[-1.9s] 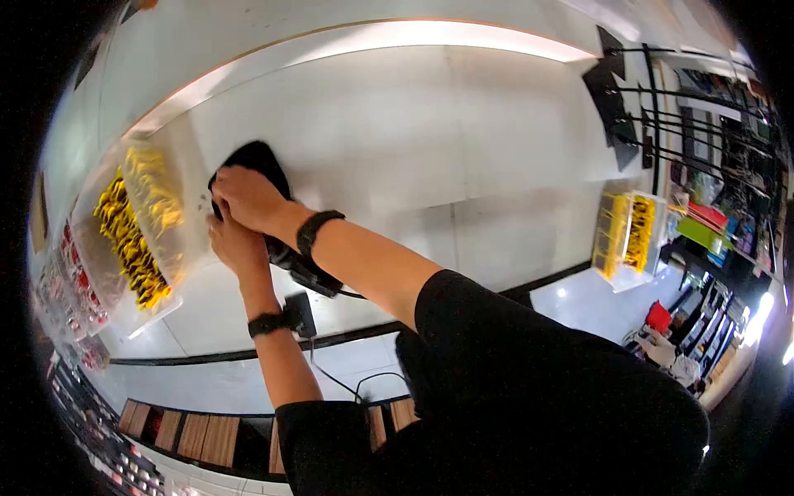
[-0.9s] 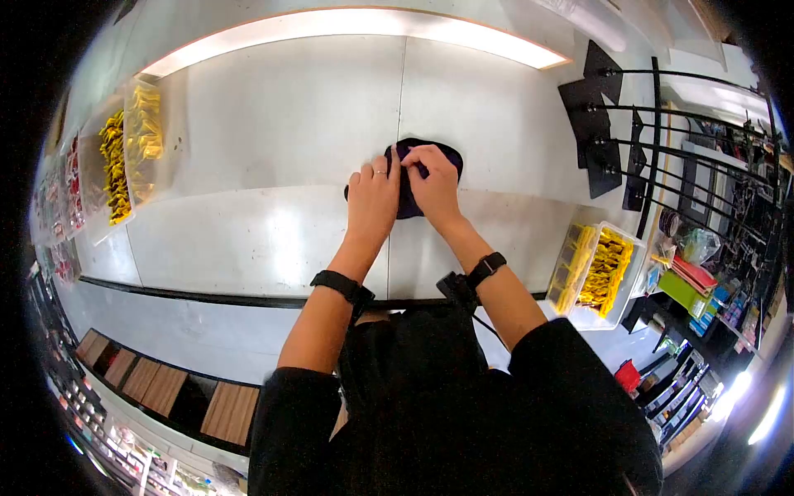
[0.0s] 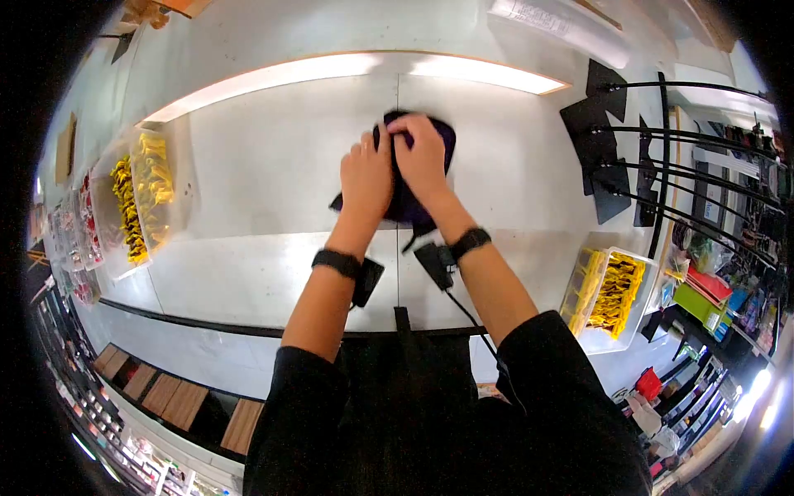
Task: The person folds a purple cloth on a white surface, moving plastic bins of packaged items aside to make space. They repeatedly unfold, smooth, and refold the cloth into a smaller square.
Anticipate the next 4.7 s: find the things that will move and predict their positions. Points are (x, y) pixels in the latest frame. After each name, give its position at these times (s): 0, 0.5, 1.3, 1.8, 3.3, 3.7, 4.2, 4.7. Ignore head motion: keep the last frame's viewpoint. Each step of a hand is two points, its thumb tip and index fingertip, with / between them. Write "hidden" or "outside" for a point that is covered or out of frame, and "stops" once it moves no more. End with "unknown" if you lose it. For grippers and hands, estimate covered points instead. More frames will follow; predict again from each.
dark purple cloth: (403, 174) (407, 243) (422, 328) (424, 359) (436, 321) (425, 288) (422, 274) (405, 262)
left hand: (380, 168)/(382, 135) (383, 276)/(387, 245) (405, 307)/(418, 290) (468, 405)/(482, 394) (426, 314)/(428, 294) (410, 287)/(411, 270) (410, 234)/(414, 235) (410, 204)/(402, 203)
right hand: (397, 149)/(397, 136) (434, 241)/(439, 220) (468, 306)/(474, 273) (453, 318)/(426, 285) (451, 286)/(448, 279) (430, 303)/(432, 288) (441, 262)/(433, 259) (416, 226)/(410, 240)

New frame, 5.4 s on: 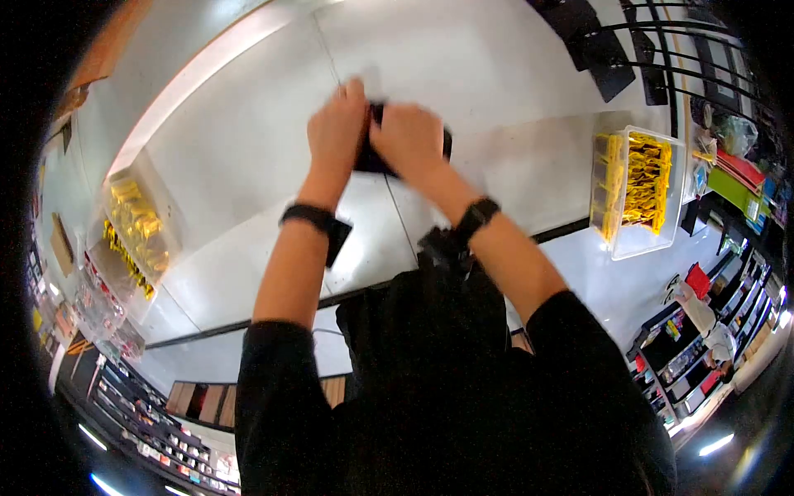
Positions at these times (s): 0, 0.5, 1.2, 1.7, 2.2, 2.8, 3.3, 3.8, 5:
dark purple cloth: (391, 143) (391, 118) (416, 225) (380, 157) (521, 138) (481, 68) (541, 213) (371, 147) (371, 128)
left hand: (361, 78)/(352, 77) (353, 72)/(346, 69) (398, 201)/(385, 203) (357, 116)/(344, 121) (527, 114)/(532, 103) (494, 5)/outside (566, 180)/(567, 167) (339, 118)/(333, 102) (344, 86)/(338, 73)
right hand: (371, 99)/(389, 105) (368, 90)/(385, 98) (420, 214)/(431, 218) (370, 144)/(382, 141) (527, 142)/(532, 136) (501, 53)/(508, 34) (557, 209)/(567, 196) (360, 121)/(371, 109) (357, 93)/(348, 76)

